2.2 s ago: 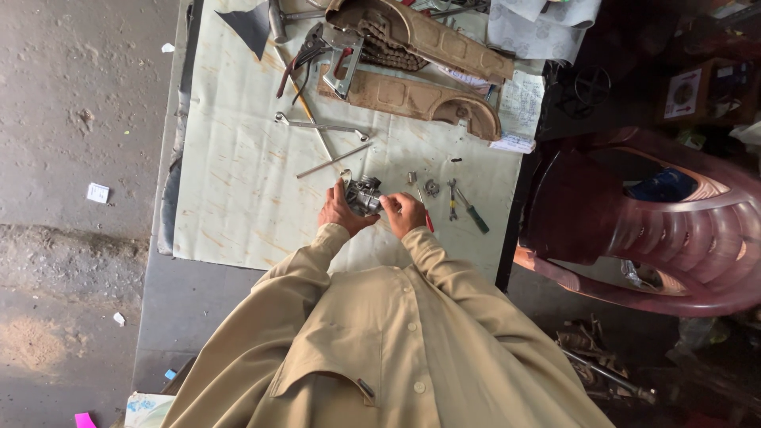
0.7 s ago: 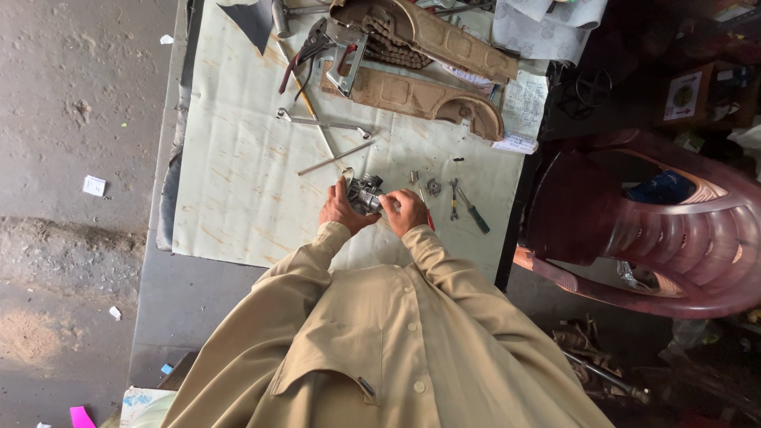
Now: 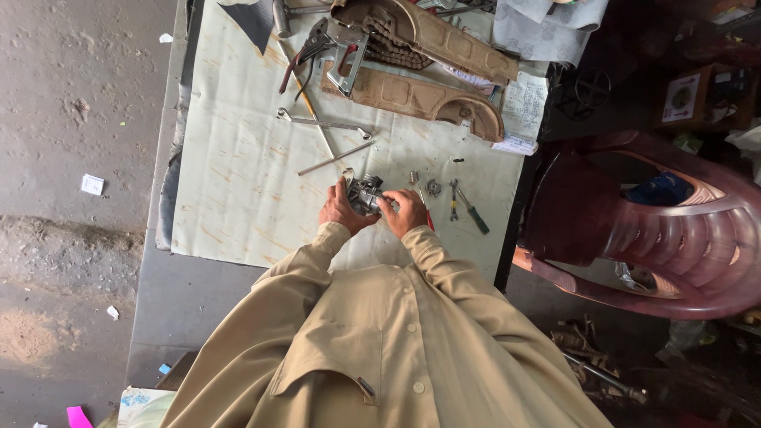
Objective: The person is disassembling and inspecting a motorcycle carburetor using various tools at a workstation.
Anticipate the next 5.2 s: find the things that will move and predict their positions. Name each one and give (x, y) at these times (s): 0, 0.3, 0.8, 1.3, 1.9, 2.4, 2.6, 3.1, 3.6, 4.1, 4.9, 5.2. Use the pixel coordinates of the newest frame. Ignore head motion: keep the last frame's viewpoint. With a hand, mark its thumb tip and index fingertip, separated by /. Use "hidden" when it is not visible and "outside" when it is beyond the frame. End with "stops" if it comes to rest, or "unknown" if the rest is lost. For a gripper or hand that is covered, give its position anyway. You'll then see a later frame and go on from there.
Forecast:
metal carburetor: (364, 195) (363, 195) (363, 196) (364, 194) (368, 197) (351, 182) (351, 182) (351, 182) (351, 182) (351, 182) (351, 182) (364, 181)
small red-handled screwdriver: (429, 218) (429, 218) (429, 218) (429, 218) (429, 218) (429, 218) (429, 218) (429, 218) (429, 218) (429, 218) (435, 197) (438, 209)
thin metal needle jet: hidden hidden (387, 202) (393, 197) (404, 197) (420, 195) (430, 198) (438, 198) (443, 169) (448, 142) stops
left hand: (377, 219)/(341, 177) (376, 220)/(340, 177) (377, 219)/(340, 176) (378, 219)/(341, 176) (375, 209)/(355, 174) (394, 194)/(395, 188) (420, 201)/(413, 196) (434, 193)/(425, 192) (436, 161)/(435, 156) (442, 145)/(443, 134) (400, 199)/(356, 162) (399, 200)/(356, 157)
right hand: (379, 201)/(385, 196) (380, 203)/(384, 197) (383, 202)/(386, 196) (396, 202)/(401, 197) (408, 203)/(409, 198) (425, 205)/(425, 201) (434, 209)/(433, 207) (444, 207)/(438, 207) (456, 190)/(454, 189) (457, 176)/(454, 177) (435, 207)/(441, 212) (437, 223)/(442, 227)

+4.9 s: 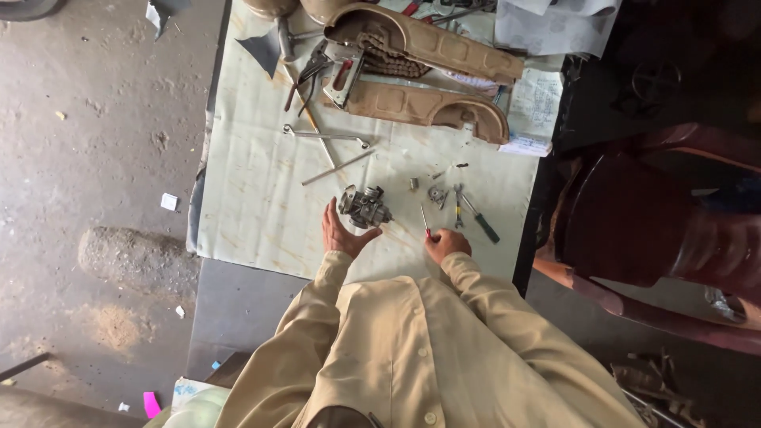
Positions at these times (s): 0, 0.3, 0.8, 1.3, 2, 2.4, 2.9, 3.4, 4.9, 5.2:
metal carburetor: (364, 207) (365, 209) (362, 211) (374, 218) (379, 214) (383, 216) (385, 218) (386, 217) (378, 213) (380, 211)
small red-handled screwdriver: (426, 226) (428, 238) (424, 244) (425, 233) (409, 237) (406, 234) (399, 228) (404, 224) (394, 222) (391, 225)
left hand: (378, 232)/(332, 198) (377, 233)/(333, 193) (367, 233)/(330, 201) (380, 243)/(339, 209) (387, 230)/(345, 204) (389, 231)/(348, 209) stops
right hand: (424, 237)/(433, 241) (425, 252)/(433, 256) (438, 239)/(447, 240) (415, 244)/(429, 244) (408, 238)/(417, 241) (404, 234)/(412, 239) (400, 229)/(409, 237) (406, 226)/(415, 229) (400, 230)/(397, 223) (402, 235)/(393, 227)

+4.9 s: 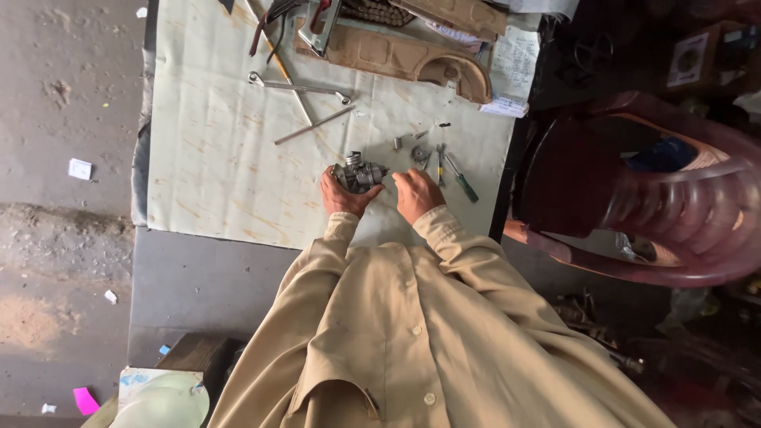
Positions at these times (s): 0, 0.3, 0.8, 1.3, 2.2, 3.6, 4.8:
small red-handled screwdriver: (394, 176) (391, 179) (399, 173) (401, 164) (405, 169) (403, 166) (410, 171)
right hand: (399, 185)/(397, 177) (403, 189)/(394, 181) (408, 183)/(401, 175) (408, 173)/(406, 165) (410, 174)/(413, 163) (408, 177)/(407, 167) (416, 176)/(416, 170)

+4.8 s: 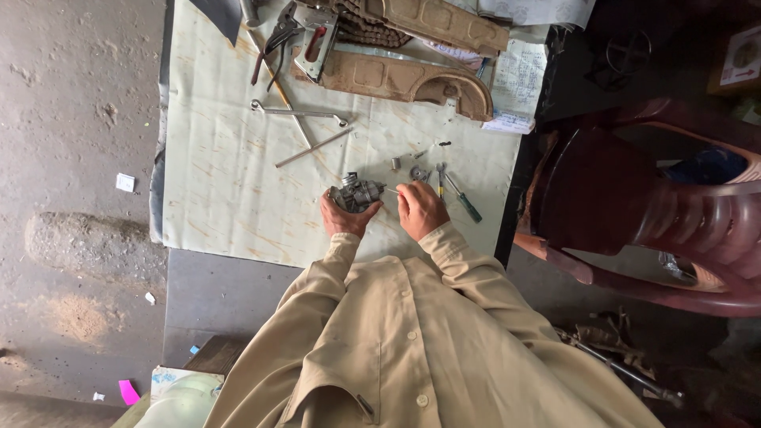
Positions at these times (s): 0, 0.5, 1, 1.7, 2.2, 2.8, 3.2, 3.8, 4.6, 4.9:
small red-handled screwdriver: (394, 191) (392, 192) (393, 192) (391, 192) (389, 192) (388, 193) (390, 200) (388, 207) (379, 209) (382, 207)
right hand: (401, 196)/(400, 190) (399, 198)/(398, 192) (399, 195)/(399, 190) (392, 197)/(399, 194) (389, 201)/(391, 192) (391, 199)/(394, 194) (391, 205)/(395, 198) (388, 214)/(392, 205) stops

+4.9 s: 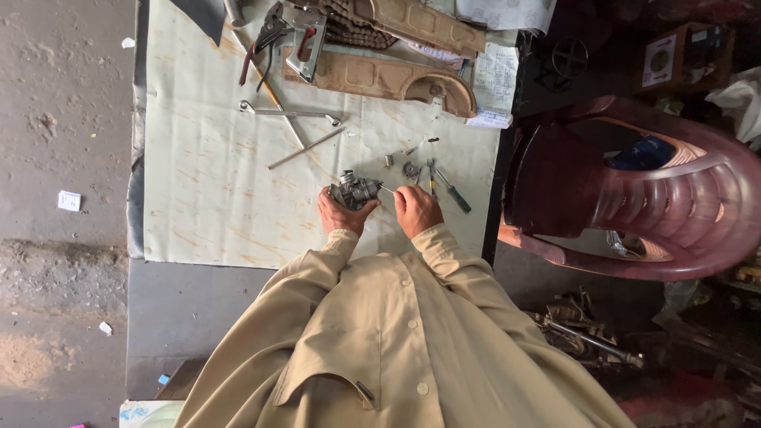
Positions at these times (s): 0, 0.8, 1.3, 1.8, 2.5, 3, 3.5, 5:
small red-handled screwdriver: (392, 191) (390, 189) (389, 187) (389, 189) (410, 200) hidden hidden (419, 195)
right hand: (395, 194)/(400, 194) (392, 196)/(394, 192) (397, 196)/(391, 188) (399, 200)/(392, 189) (413, 211)/(419, 206) (391, 192)/(392, 184) (414, 170)/(416, 168) (453, 210)/(459, 208)

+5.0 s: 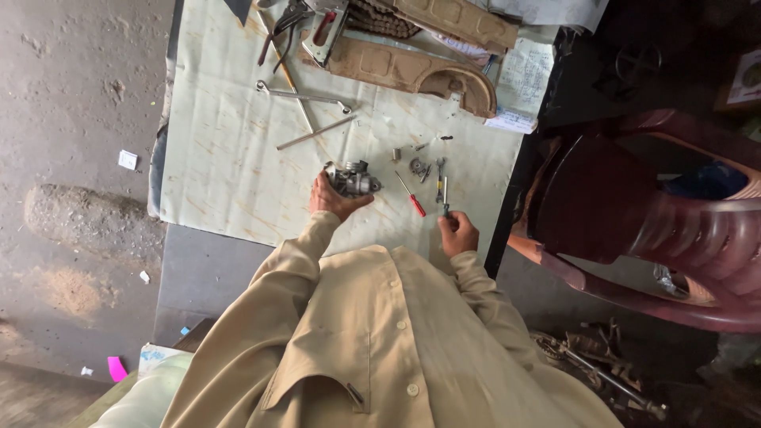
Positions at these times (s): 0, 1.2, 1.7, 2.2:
metal carburetor: (352, 180) (317, 198) (323, 200) (325, 200)
green-handled screwdriver: (447, 210) (326, 205) (324, 210) (328, 212)
left hand: (369, 199)/(325, 171) (330, 218)/(305, 180) (337, 218)/(306, 187) (338, 217)/(309, 189)
right hand: (440, 217)/(447, 216) (319, 210)/(326, 205) (313, 214)/(321, 208) (319, 217)/(327, 211)

